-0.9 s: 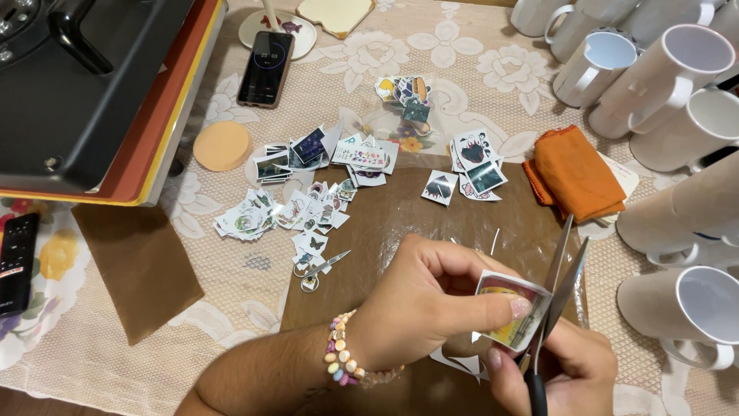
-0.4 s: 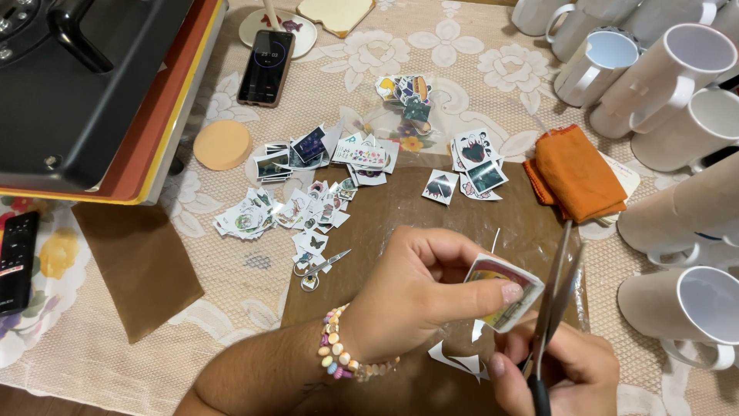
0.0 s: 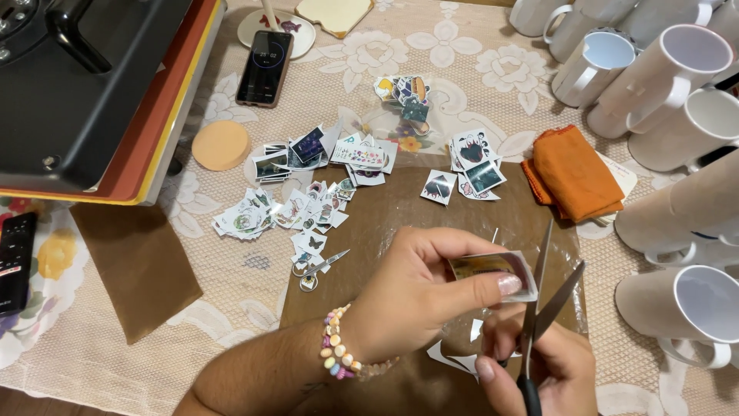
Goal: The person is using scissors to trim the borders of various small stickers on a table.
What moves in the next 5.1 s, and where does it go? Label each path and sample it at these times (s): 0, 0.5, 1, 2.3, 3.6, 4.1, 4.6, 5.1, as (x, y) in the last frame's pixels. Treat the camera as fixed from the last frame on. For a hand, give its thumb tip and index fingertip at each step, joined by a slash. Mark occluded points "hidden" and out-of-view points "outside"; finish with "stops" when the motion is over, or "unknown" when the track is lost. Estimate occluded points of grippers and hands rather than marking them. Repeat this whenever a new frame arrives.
yellow and red rectangular sticker: (494, 277) (491, 282) (492, 286) (491, 293) (509, 309) (506, 306) stops
left hand: (512, 283)/(517, 264) (517, 292)/(510, 303) (518, 297)/(509, 308) (514, 302)/(507, 297) (526, 301)/(533, 289) (526, 296)/(531, 287) (526, 294)/(536, 293) (526, 294)/(533, 293)
right hand: (476, 356)/(503, 363) (468, 353)/(494, 359) (469, 350)/(495, 358) (475, 353)/(501, 376) (484, 349)/(493, 341) (481, 349)/(501, 356) stops

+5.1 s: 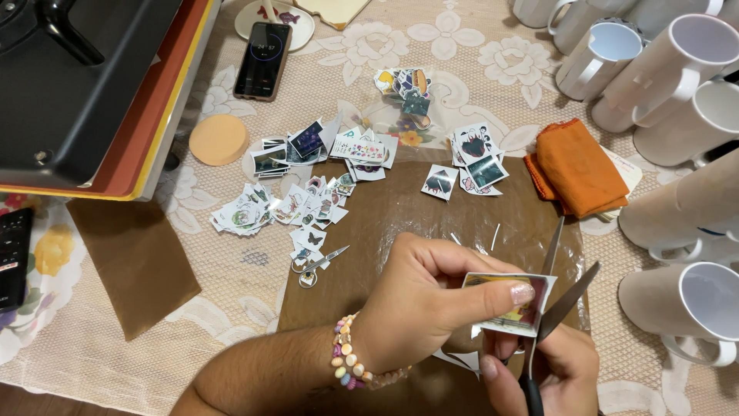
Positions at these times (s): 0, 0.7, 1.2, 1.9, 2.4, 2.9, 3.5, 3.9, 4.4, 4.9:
black-handled scissors: (533, 336) (531, 335) (530, 332) (544, 330) (548, 349) (551, 360) (558, 351) (488, 307) (481, 301) (481, 301)
yellow and red rectangular sticker: (507, 304) (506, 304) (506, 305) (513, 319) (508, 327) (507, 332) (488, 261) (379, 154) (425, 184) (466, 217)
left hand: (529, 294)/(536, 292) (526, 294)/(537, 295) (525, 295)/(530, 285) (530, 314)/(532, 309) (534, 325)/(540, 310) (531, 335)/(534, 325) (492, 255)/(497, 231) (348, 149)/(375, 127) (430, 173)/(422, 159) (438, 183)/(439, 185)
right hand: (480, 354)/(502, 361) (479, 352)/(504, 365) (478, 347)/(500, 359) (491, 343)/(491, 312) (502, 365)/(515, 375) (508, 375)/(533, 396) (498, 370)/(525, 368) (481, 360)/(494, 312) (483, 283)/(494, 271) (492, 251)/(486, 242)

